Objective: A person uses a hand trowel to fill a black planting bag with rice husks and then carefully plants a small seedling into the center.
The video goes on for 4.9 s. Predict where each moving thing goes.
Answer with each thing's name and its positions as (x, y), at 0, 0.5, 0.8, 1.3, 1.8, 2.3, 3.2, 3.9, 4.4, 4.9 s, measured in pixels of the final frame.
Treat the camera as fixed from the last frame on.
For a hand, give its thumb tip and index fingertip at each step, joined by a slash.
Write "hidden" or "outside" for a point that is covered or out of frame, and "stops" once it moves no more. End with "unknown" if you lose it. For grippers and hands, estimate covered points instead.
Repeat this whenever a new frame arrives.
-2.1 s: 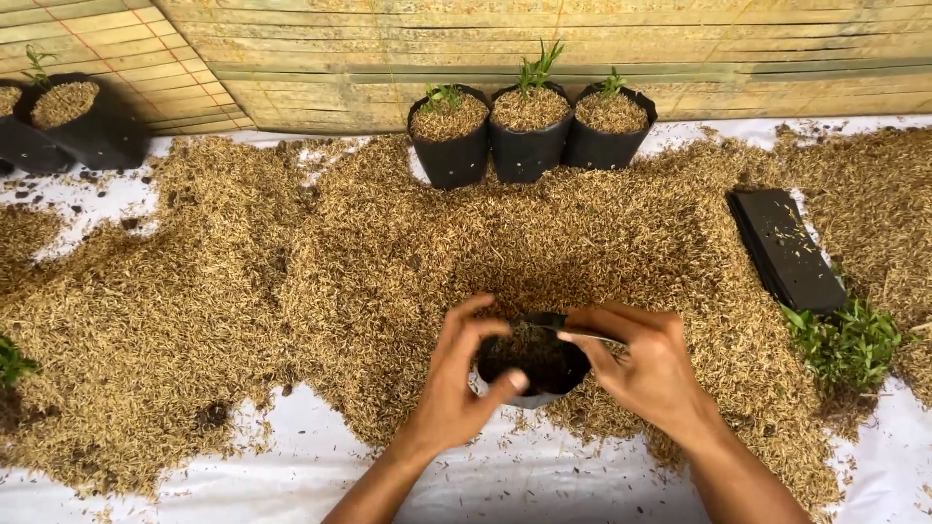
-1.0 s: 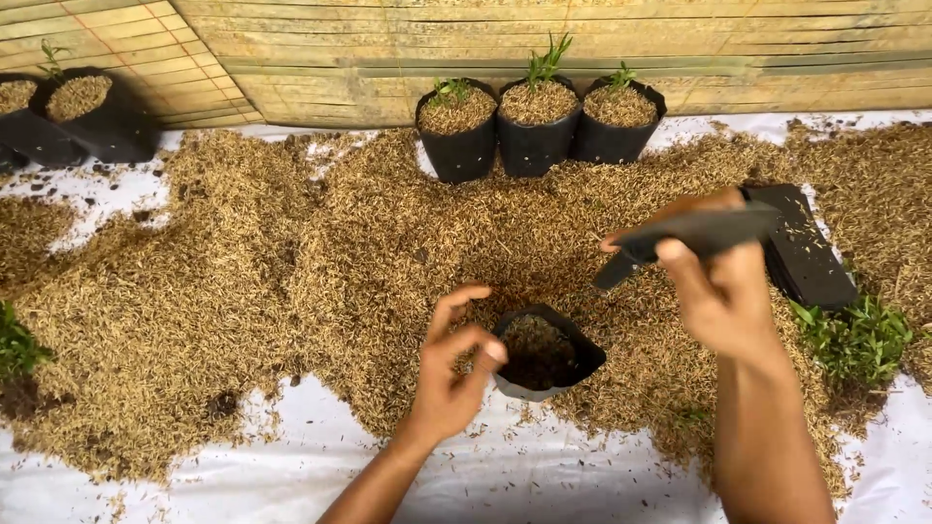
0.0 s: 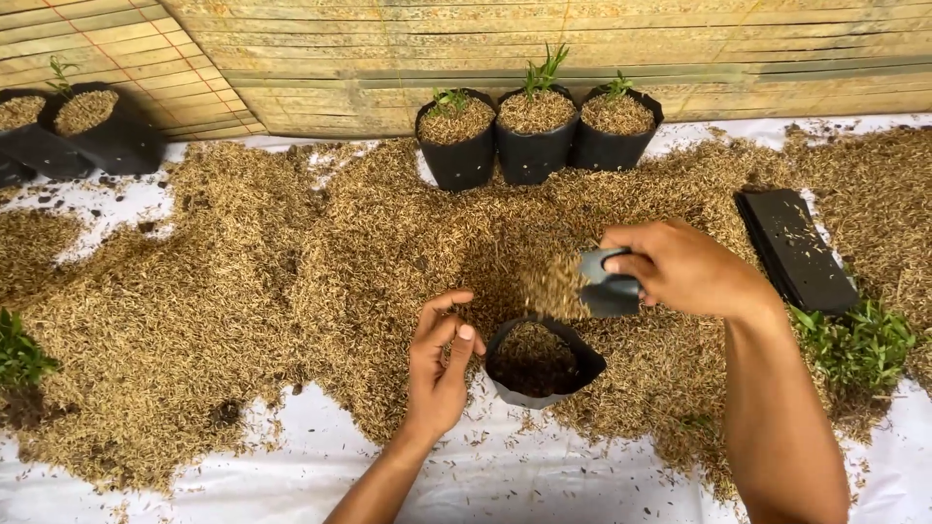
dark gray hand trowel: (600, 284) (656, 290) (542, 336) (536, 337) (550, 347) (533, 365) (531, 358) (565, 328) (570, 350) (570, 358)
left hand: (468, 330)/(482, 350) (461, 350)/(503, 319) (467, 366)/(504, 323) (468, 377)/(497, 324) (470, 380)/(497, 323) (469, 391)/(494, 320) (475, 393)/(497, 322) (492, 408)/(495, 326) (530, 393)/(528, 387) (549, 405)/(539, 392)
right hand: (615, 267)/(619, 289) (625, 310)/(620, 293) (541, 338)/(532, 330) (556, 342)/(548, 329) (562, 347)/(546, 332) (548, 357)/(523, 347) (550, 349)/(519, 337) (579, 326)/(559, 307) (585, 344)/(560, 334) (591, 353)/(557, 344)

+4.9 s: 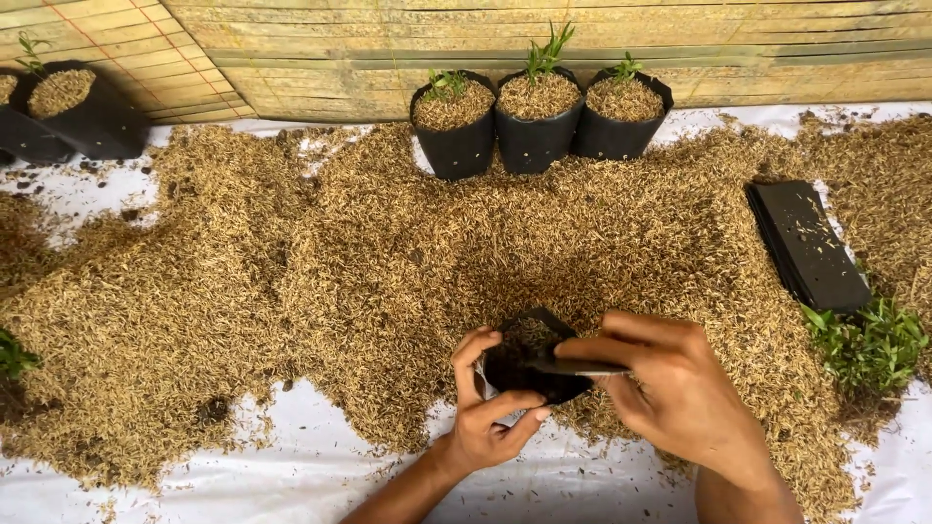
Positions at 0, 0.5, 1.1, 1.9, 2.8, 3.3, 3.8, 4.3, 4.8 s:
dark gray hand trowel: (574, 367) (560, 337) (545, 364) (583, 334) (548, 350) (551, 350) (578, 344) (583, 285) (607, 261)
left hand: (549, 411)/(539, 398) (484, 403)/(481, 327) (481, 398)/(488, 325) (484, 403)/(492, 328) (486, 400)/(497, 328) (486, 403)/(497, 328) (486, 405)/(495, 329) (484, 406)/(495, 331) (458, 367)/(479, 316)
right hand: (596, 361)/(560, 352) (578, 337)/(563, 323) (555, 360)/(535, 346) (584, 333)/(576, 326) (559, 350)/(546, 336) (563, 346)/(538, 335) (584, 341)/(570, 327) (575, 292)/(558, 289) (612, 253)/(620, 251)

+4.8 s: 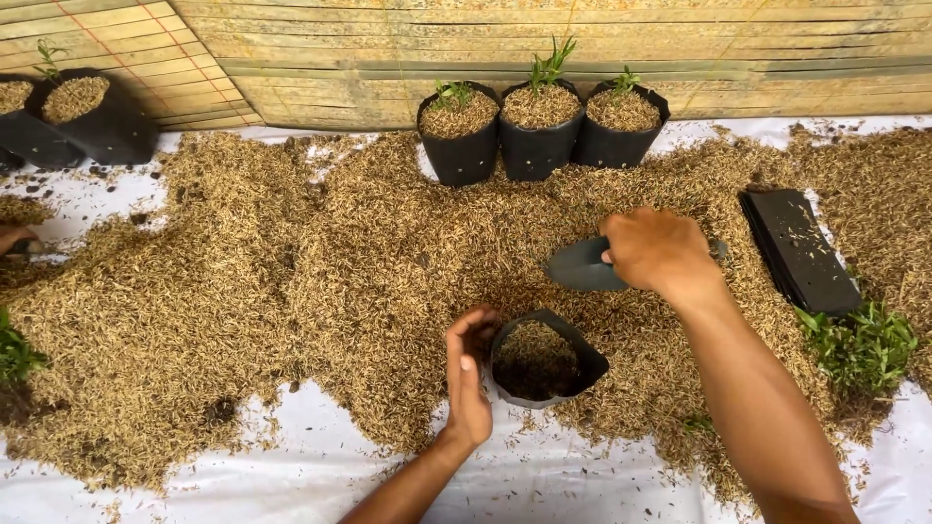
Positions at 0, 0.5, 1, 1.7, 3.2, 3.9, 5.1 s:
dark gray hand trowel: (606, 263) (530, 278) (523, 277) (594, 331) (579, 255) (584, 266) (557, 343)
left hand: (465, 363)/(483, 315) (460, 351)/(471, 309) (453, 371)/(468, 316) (476, 367)/(504, 321) (516, 344)/(519, 346) (472, 322)/(479, 366) (513, 321)/(532, 318)
right hand: (611, 255)/(619, 253) (536, 278)/(531, 290) (528, 275)/(523, 281) (623, 314)/(595, 324) (603, 253)/(596, 249) (602, 256)/(586, 259) (552, 347)/(540, 339)

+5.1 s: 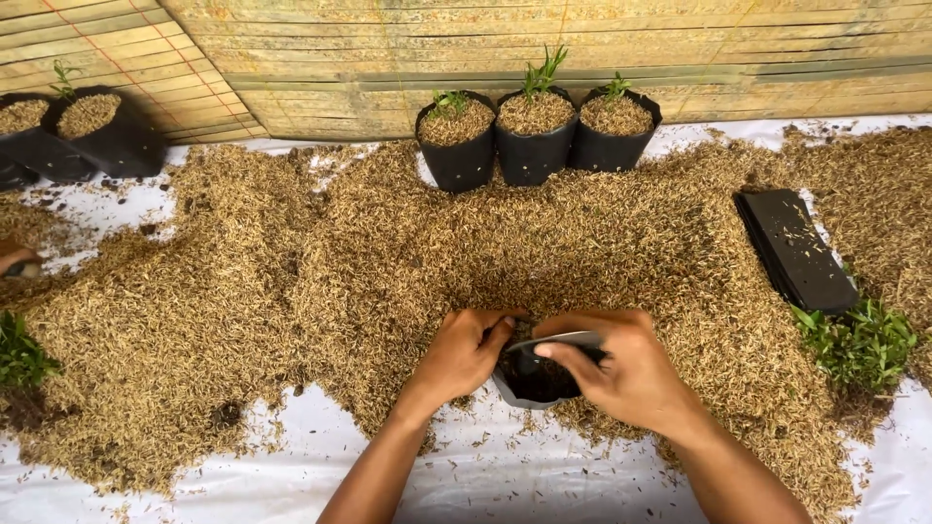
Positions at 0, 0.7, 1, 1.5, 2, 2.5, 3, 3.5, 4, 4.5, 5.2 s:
dark gray hand trowel: (550, 342) (558, 328) (563, 325) (579, 328) (585, 355) (577, 354) (598, 331) (623, 312) (596, 255) (514, 262) (596, 262)
left hand: (510, 323)/(529, 320) (521, 323)/(534, 310) (524, 316)/(540, 327) (535, 333)/(537, 319) (550, 400)/(549, 402) (548, 408)/(549, 402) (488, 387)/(491, 332) (478, 391)/(495, 334) (466, 314)/(478, 300) (450, 298)/(441, 266) (465, 301)/(478, 273)
right hand: (546, 346)/(534, 339) (558, 325)/(542, 319) (571, 325)/(554, 317) (583, 328)/(577, 316) (583, 358)/(578, 345) (569, 355)/(561, 350) (591, 330)/(587, 317) (610, 319)/(594, 312) (623, 253)/(614, 246) (529, 261)/(502, 242) (608, 257)/(586, 248)

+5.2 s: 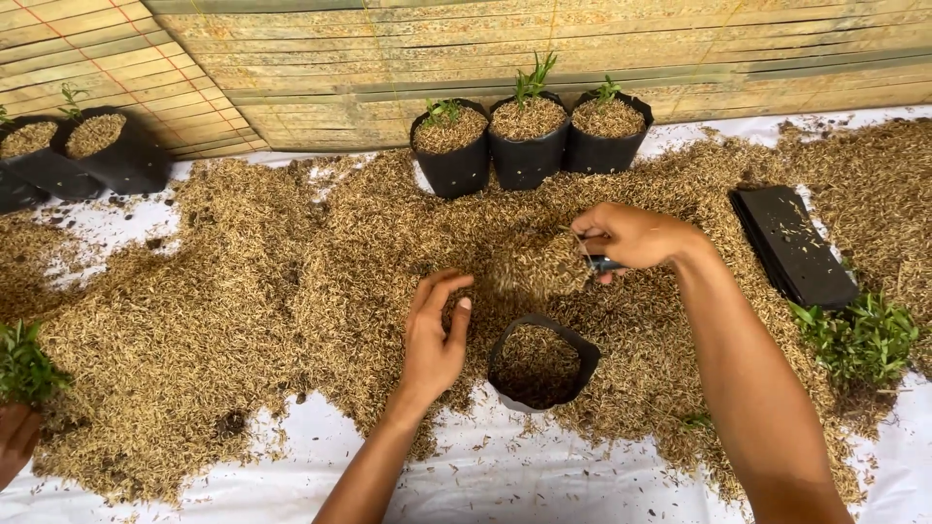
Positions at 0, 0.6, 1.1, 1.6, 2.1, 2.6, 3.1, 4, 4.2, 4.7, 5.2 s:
dark gray hand trowel: (588, 262) (585, 321) (631, 293) (542, 347) (578, 337) (606, 243) (516, 264) (590, 326) (610, 369) (607, 342) (619, 354)
left hand: (459, 304)/(471, 276) (483, 312)/(497, 300) (498, 332)/(528, 314) (463, 321)/(534, 305) (479, 298)/(562, 315) (461, 297)/(484, 294) (450, 294)/(469, 290) (493, 310)/(519, 302) (488, 314)/(537, 312) (468, 312)/(536, 312) (462, 317)/(531, 313)
right hand: (600, 256)/(579, 248) (641, 321)/(583, 305) (612, 319)/(606, 305) (550, 344)/(530, 341) (575, 343)/(560, 342) (628, 240)/(618, 236) (525, 265)/(508, 246) (648, 324)/(602, 324) (640, 367)/(606, 365) (582, 343)/(580, 339) (600, 348)/(608, 354)

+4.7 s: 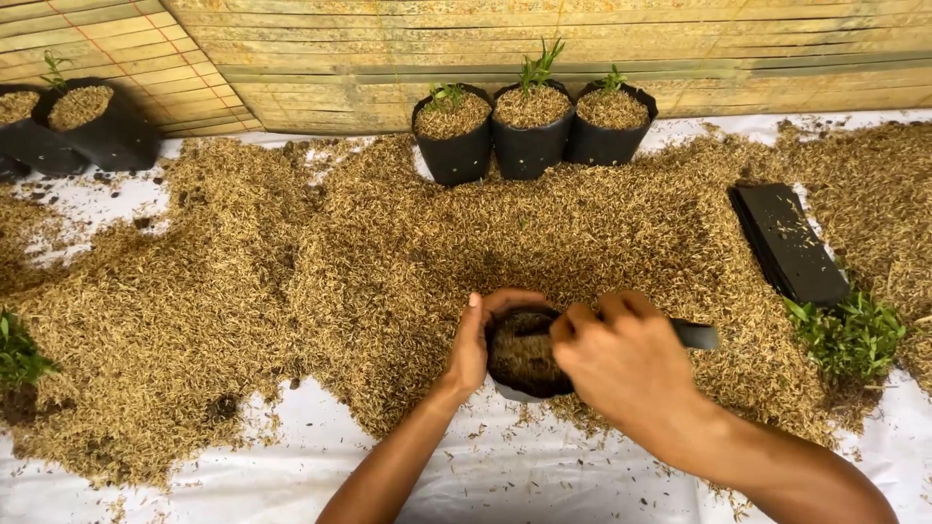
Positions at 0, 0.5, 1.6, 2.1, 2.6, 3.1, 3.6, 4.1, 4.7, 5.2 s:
dark gray hand trowel: (612, 333) (624, 346) (543, 239) (574, 256) (605, 330) (611, 338) (618, 331) (608, 232) (517, 241) (605, 252)
left hand: (474, 299)/(541, 301) (467, 304)/(535, 303) (431, 284)/(486, 285) (422, 287)/(468, 282) (466, 310)/(526, 301) (470, 310)/(537, 303) (472, 312)/(538, 305) (464, 282)/(494, 282) (445, 275)/(466, 272) (458, 282)/(479, 278)
right hand: (586, 333)/(585, 330) (604, 339)/(612, 345) (568, 240)/(552, 233) (591, 243)/(572, 241) (558, 327)/(575, 332) (567, 347)/(581, 353) (590, 332)/(606, 347) (635, 233)/(624, 234) (528, 237)/(509, 223) (617, 225)/(593, 222)

